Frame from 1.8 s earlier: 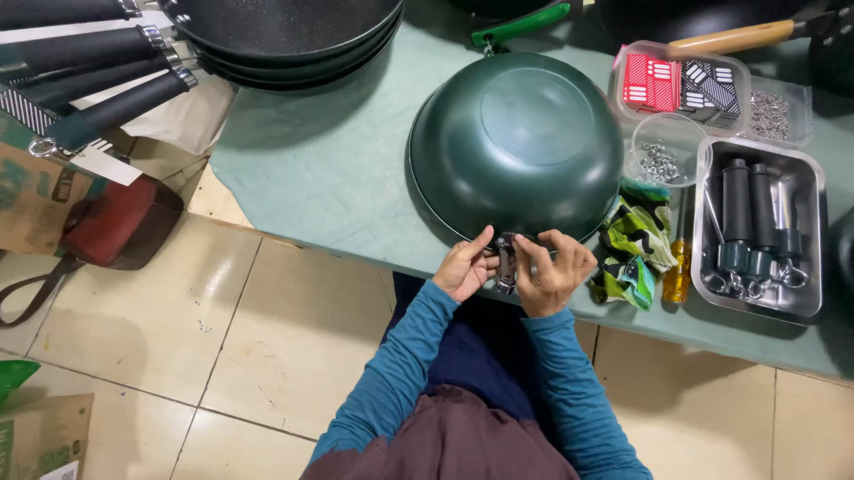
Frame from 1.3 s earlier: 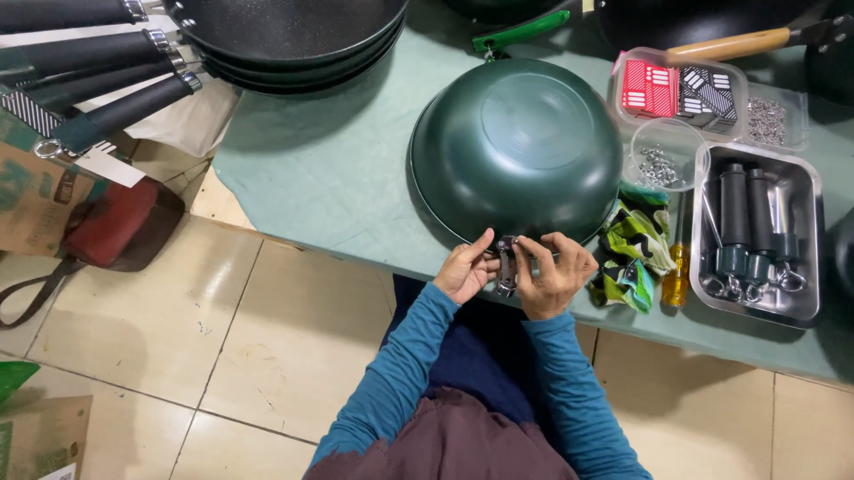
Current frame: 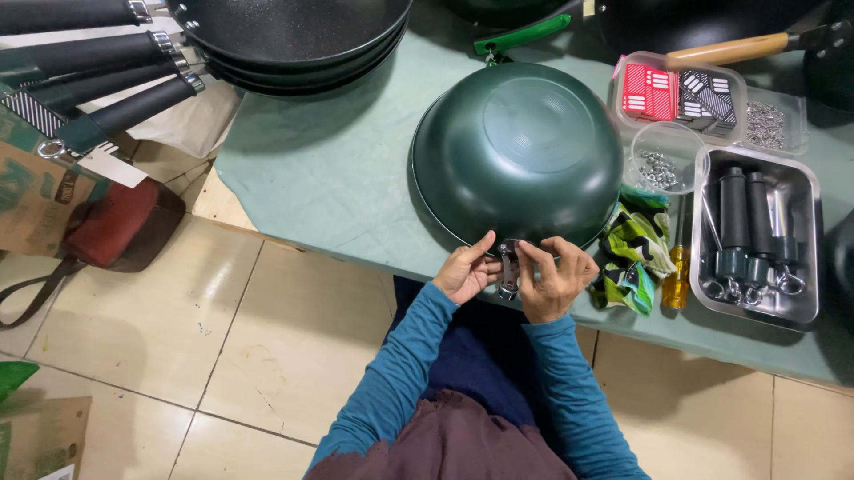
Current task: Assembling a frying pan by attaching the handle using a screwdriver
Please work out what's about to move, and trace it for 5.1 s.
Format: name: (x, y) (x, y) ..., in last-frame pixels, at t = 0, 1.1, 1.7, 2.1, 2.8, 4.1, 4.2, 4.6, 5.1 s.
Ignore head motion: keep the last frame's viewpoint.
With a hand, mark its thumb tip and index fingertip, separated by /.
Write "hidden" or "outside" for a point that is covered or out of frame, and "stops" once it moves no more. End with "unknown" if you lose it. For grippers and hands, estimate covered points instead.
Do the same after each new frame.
right hand: (517, 244)/(524, 245) (516, 243)/(525, 249) (517, 242)/(523, 245) (517, 244)/(522, 246) (502, 250)/(505, 250) (510, 247)/(503, 252) (509, 247)/(503, 252) (521, 246)/(523, 245) (518, 244)/(523, 244)

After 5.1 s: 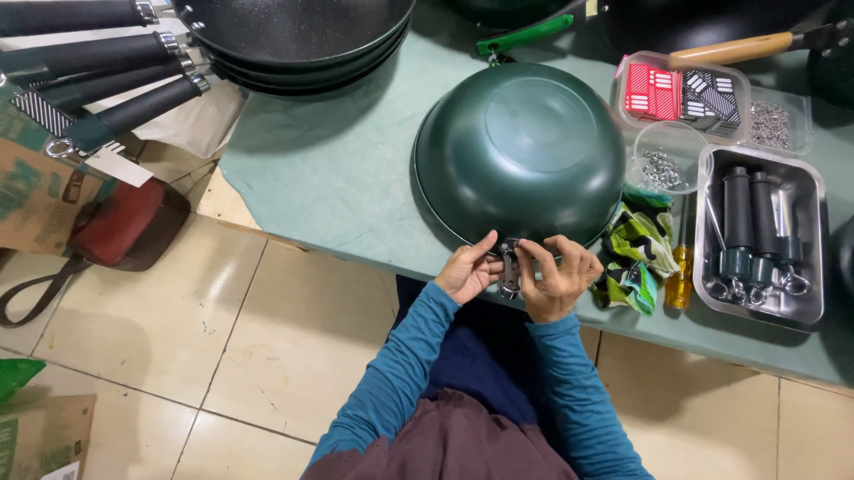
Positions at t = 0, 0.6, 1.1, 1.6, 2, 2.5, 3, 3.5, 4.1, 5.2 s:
right hand: (519, 242)/(524, 242) (512, 245)/(511, 243) (510, 246)/(507, 252) (510, 247)/(511, 246) (520, 242)/(526, 247) (521, 241)/(526, 248) (521, 242)/(524, 245) (522, 241)/(524, 245) (535, 248)/(538, 251) (528, 249)/(538, 252)

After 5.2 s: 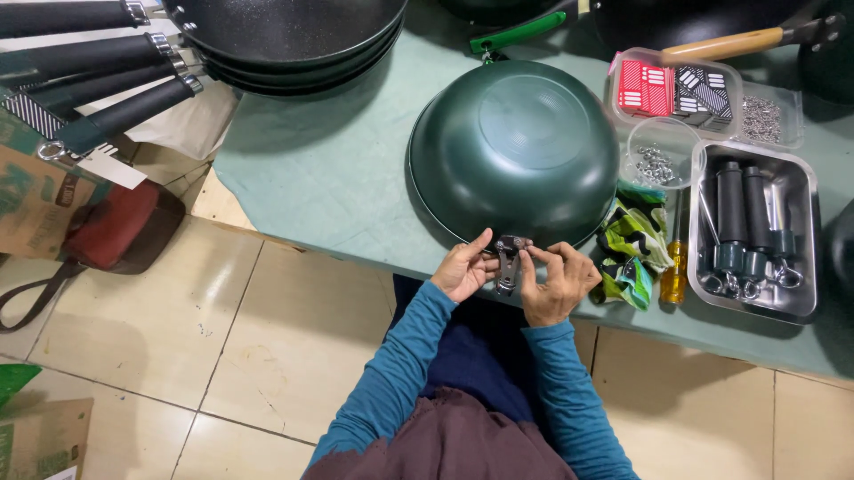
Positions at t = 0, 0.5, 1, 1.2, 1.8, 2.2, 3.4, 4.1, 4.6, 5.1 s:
green wok with black interior and metal bracket: (512, 160) (513, 160) (512, 160) (512, 160) (513, 162) (511, 162) (505, 172) (525, 187) (538, 192) (541, 149)
left hand: (489, 235)/(506, 247) (491, 234)/(506, 246) (489, 235)/(505, 247) (489, 234)/(506, 246) (489, 234)/(504, 246) (484, 235)/(501, 249) (475, 253)/(502, 242) (490, 264)/(499, 242) (466, 247)/(468, 223) (406, 201)/(399, 170)
right hand: (523, 247)/(533, 250) (525, 247)/(533, 250) (539, 261)/(550, 254) (544, 266)/(576, 255) (553, 245)/(557, 244) (551, 241)/(556, 237) (532, 250)/(539, 242) (556, 269)/(557, 265) (621, 221)/(679, 209) (657, 145)/(671, 123)

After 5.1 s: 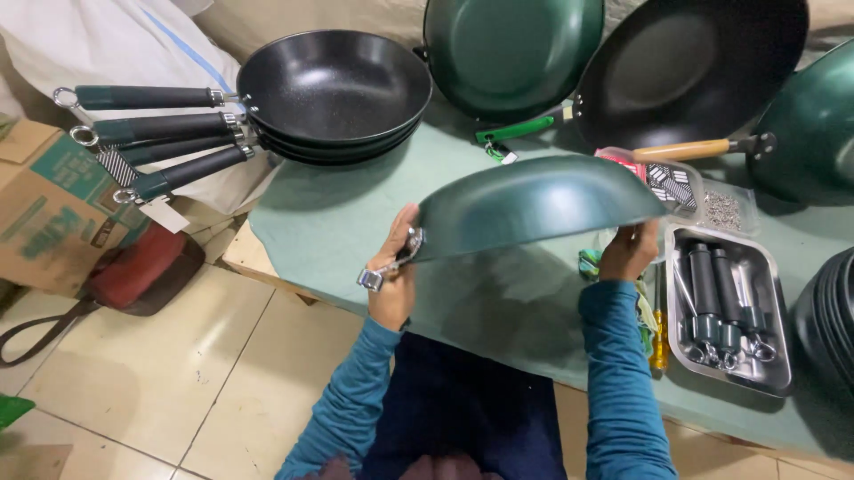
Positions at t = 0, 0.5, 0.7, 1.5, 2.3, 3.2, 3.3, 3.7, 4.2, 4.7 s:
green wok with black interior and metal bracket: (534, 209) (506, 200) (500, 200) (498, 222) (506, 235) stops
yellow-handled screwdriver: (659, 327) (659, 327) (659, 327) (659, 327) (659, 327) (655, 310) (657, 310) (680, 378) (773, 358) (561, 249)
left hand: (421, 243)/(416, 218) (407, 207)/(394, 192) (404, 213)/(394, 205) (418, 190)/(413, 194) (414, 185)/(417, 174) (404, 191)/(410, 187) (403, 192)/(409, 188) (404, 193)/(412, 186) (405, 190)/(416, 192) (413, 196)/(411, 187)
right hand: (634, 213)/(643, 195) (616, 172)/(625, 159) (604, 155)/(608, 143) (596, 195)/(593, 180) (692, 282)/(698, 281) (640, 346)/(659, 336) (639, 343)/(660, 334) (707, 418)/(716, 410) (722, 412)/(728, 375) (553, 295)/(565, 266)

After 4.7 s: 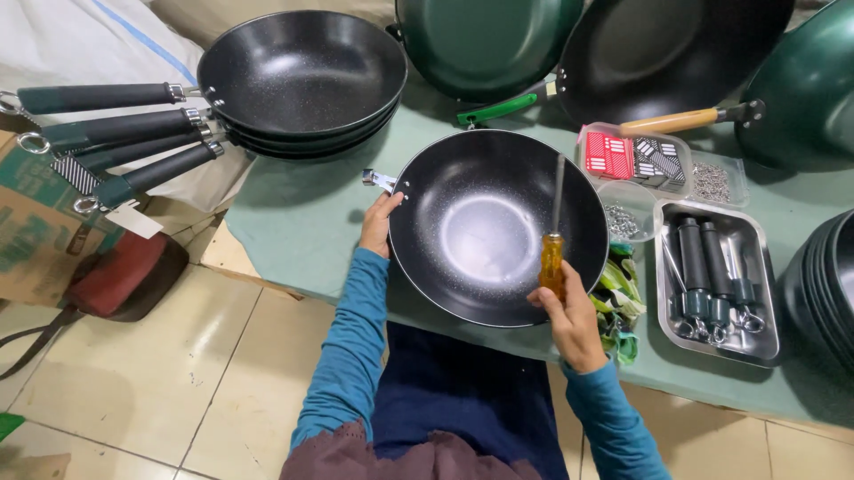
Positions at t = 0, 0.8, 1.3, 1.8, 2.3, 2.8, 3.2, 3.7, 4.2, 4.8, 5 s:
green wok with black interior and metal bracket: (498, 228) (507, 251) (502, 250) (508, 252) stops
yellow-handled screwdriver: (552, 243) (578, 258) (528, 204) (488, 218) (488, 217) (486, 215) (479, 218) (478, 220) (474, 222) (474, 219) (479, 217)
left hand: (401, 193)/(399, 184) (405, 211)/(405, 201) (391, 207)/(408, 202) (391, 210)/(394, 195) (375, 190)/(382, 184) (397, 207)/(402, 208) (397, 219)/(403, 217) stops
right hand: (546, 289)/(557, 259) (585, 307)/(581, 275) (551, 224)/(561, 204) (514, 225)/(518, 213) (515, 223)/(518, 212) (514, 222)/(518, 211) (507, 225)/(509, 214) (507, 228)/(510, 216) (502, 229)/(505, 215) (504, 227)/(508, 214) (509, 226)/(512, 212)

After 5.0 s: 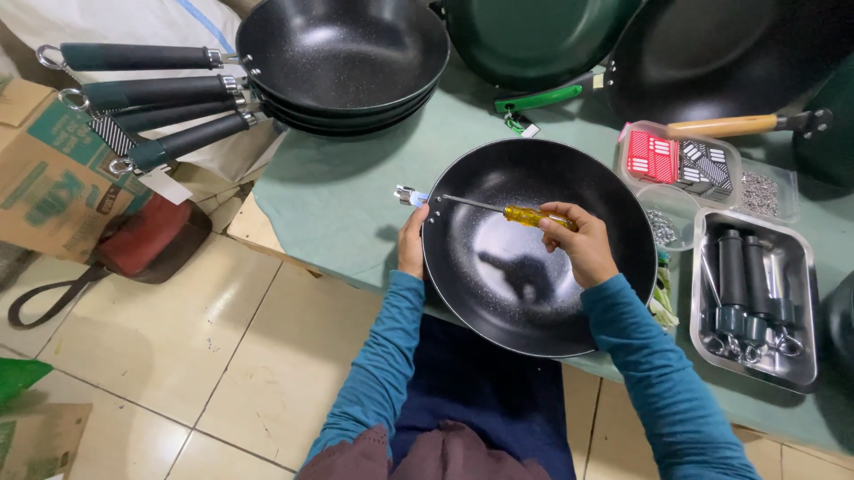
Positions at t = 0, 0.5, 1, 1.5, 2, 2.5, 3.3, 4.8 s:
right hand: (541, 223)/(545, 209) (536, 229)/(541, 210) (540, 231)/(549, 205) (543, 230)/(551, 201) (547, 228)/(554, 207) (550, 225)/(561, 208) (558, 224)/(567, 206) (563, 228)/(571, 207)

